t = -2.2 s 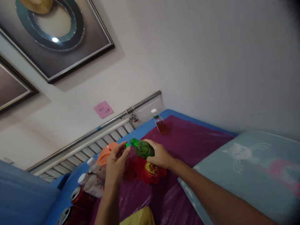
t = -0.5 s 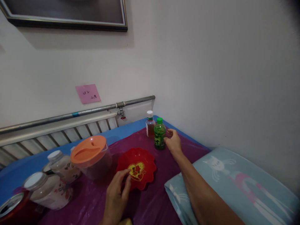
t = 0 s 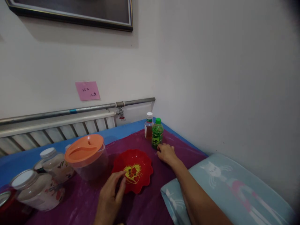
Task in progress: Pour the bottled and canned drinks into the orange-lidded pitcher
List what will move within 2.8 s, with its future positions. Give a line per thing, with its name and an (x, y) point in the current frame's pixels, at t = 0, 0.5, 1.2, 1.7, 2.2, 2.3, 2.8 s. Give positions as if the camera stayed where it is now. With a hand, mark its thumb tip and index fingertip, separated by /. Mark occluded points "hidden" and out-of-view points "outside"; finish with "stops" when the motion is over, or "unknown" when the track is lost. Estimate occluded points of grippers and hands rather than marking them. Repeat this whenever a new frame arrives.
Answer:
clear bottle with pink floral label: (40, 192) (40, 192) (40, 192) (43, 195) (111, 184) (116, 182) (122, 181)
white bottle cap: (23, 179) (23, 179) (23, 179) (25, 177) (80, 195) (96, 189) (101, 194)
left hand: (125, 179)/(127, 174) (125, 179)/(127, 174) (89, 174)/(91, 167) (35, 175)/(31, 169) (99, 190)/(84, 180) (106, 188)/(91, 178) (105, 194)/(95, 190)
right hand: (157, 151)/(157, 150) (157, 150)/(155, 144) (152, 149)/(150, 145) (150, 149)/(148, 144) (127, 198)/(117, 162) (126, 200)/(114, 167) (132, 187)/(118, 173)

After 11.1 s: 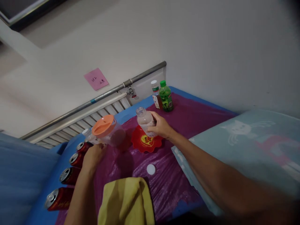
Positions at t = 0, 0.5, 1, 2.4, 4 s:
clear bottle with pink floral label: (146, 122) (146, 122) (142, 127) (178, 104) (175, 102)
white bottle cap: (151, 169) (149, 164) (130, 124) (177, 90) (175, 90)
left hand: (108, 139)/(107, 140) (149, 168)/(150, 160) (134, 123)/(129, 119) (136, 137)/(135, 135) (90, 134)/(83, 134)
right hand: (147, 128)/(144, 113) (147, 129)/(144, 113) (146, 134)/(139, 118) (173, 105)/(180, 95) (170, 118)/(169, 120)

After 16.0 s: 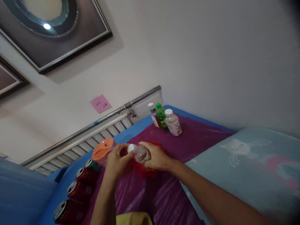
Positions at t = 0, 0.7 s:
clear bottle with cream patterned label: (142, 154) (156, 139)
white bottle cap: (131, 149) (153, 126)
left hand: (135, 149)/(131, 147) (134, 159)/(131, 154)
right hand: (145, 163)/(137, 143) (154, 146)/(156, 126)

